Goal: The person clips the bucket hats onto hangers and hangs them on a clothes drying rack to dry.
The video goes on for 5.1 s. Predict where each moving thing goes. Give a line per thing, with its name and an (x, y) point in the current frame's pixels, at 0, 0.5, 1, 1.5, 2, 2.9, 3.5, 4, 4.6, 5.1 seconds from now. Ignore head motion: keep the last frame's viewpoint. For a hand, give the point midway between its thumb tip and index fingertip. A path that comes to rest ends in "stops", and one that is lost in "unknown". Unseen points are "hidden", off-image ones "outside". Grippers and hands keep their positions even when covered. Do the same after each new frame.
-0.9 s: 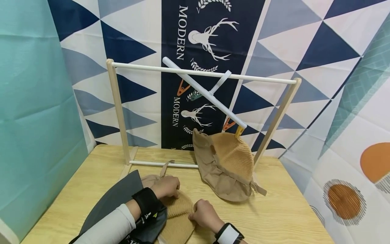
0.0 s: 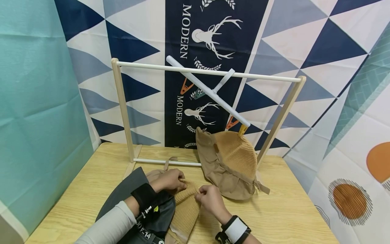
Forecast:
tan woven bucket hat with fabric brim: (185, 209) (188, 207) (192, 203) (195, 202) (199, 198) (203, 193) (206, 190) (208, 188) stops
left hand: (191, 186) (195, 182) (198, 176) (198, 175) (202, 170) (205, 161) (206, 156) (209, 154) (212, 153) (214, 152)
right hand: (203, 197) (204, 192) (207, 186) (208, 182) (210, 178) (214, 169) (218, 164) (221, 161) (224, 160) (225, 157)

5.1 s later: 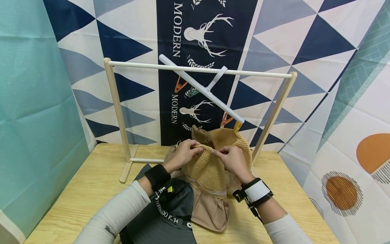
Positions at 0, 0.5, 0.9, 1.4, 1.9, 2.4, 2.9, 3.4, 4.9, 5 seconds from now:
tan woven bucket hat with fabric brim: (205, 182) (206, 177) (205, 171) (205, 168) (204, 166) stops
left hand: (209, 149) (211, 146) (209, 142) (210, 140) (210, 138) (210, 135) (211, 133) (213, 135) stops
right hand: (220, 154) (225, 150) (226, 142) (228, 134) (231, 129) (232, 127) (233, 122) stops

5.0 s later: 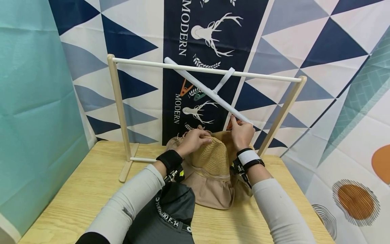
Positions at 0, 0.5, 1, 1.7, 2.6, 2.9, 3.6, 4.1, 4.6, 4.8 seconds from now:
tan woven bucket hat with fabric brim: (209, 167) (210, 167) (214, 165) (213, 161) (211, 158) (211, 160) (212, 162) (211, 160) stops
left hand: (218, 139) (220, 136) (224, 135) (221, 129) (223, 125) (223, 126) (223, 130) (221, 129) (218, 127) (216, 128)

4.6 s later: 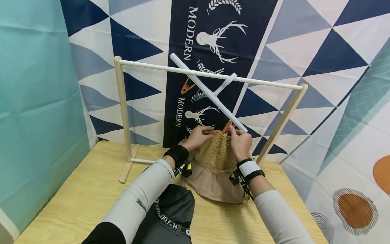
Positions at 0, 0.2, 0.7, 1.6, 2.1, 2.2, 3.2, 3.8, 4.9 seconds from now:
left hand: (220, 132) (217, 132) (214, 134) (208, 142) (203, 147) (201, 148) (189, 165) (187, 176) (187, 190)
right hand: (236, 128) (235, 129) (233, 133) (229, 143) (224, 151) (223, 152) (212, 167) (209, 172) (200, 199)

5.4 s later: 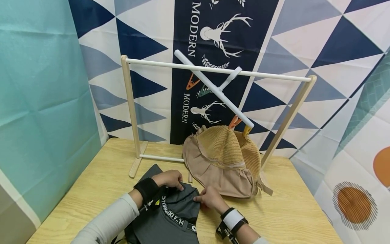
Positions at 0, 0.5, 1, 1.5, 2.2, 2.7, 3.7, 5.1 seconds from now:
dark gray bucket hat with white lettering: (169, 213) (169, 214) (169, 214) (169, 214) (169, 215) (169, 214) (173, 207) (178, 192)
left hand: (188, 188) (187, 191) (187, 191) (187, 192) (191, 192) (190, 190) (191, 179) (194, 161)
right hand: (204, 202) (204, 206) (204, 205) (204, 207) (205, 208) (206, 205) (207, 196) (209, 177)

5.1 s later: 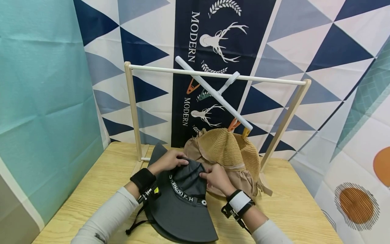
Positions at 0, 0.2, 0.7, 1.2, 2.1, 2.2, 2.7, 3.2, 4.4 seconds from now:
dark gray bucket hat with white lettering: (179, 192) (180, 191) (182, 188) (183, 186) (186, 179) (187, 179) (189, 174) (190, 171) (190, 159)
left hand: (194, 163) (195, 162) (193, 159) (193, 157) (195, 151) (196, 150) (197, 145) (197, 142) (193, 132)
right hand: (210, 178) (210, 176) (210, 174) (210, 171) (212, 166) (212, 165) (213, 158) (213, 155) (209, 141)

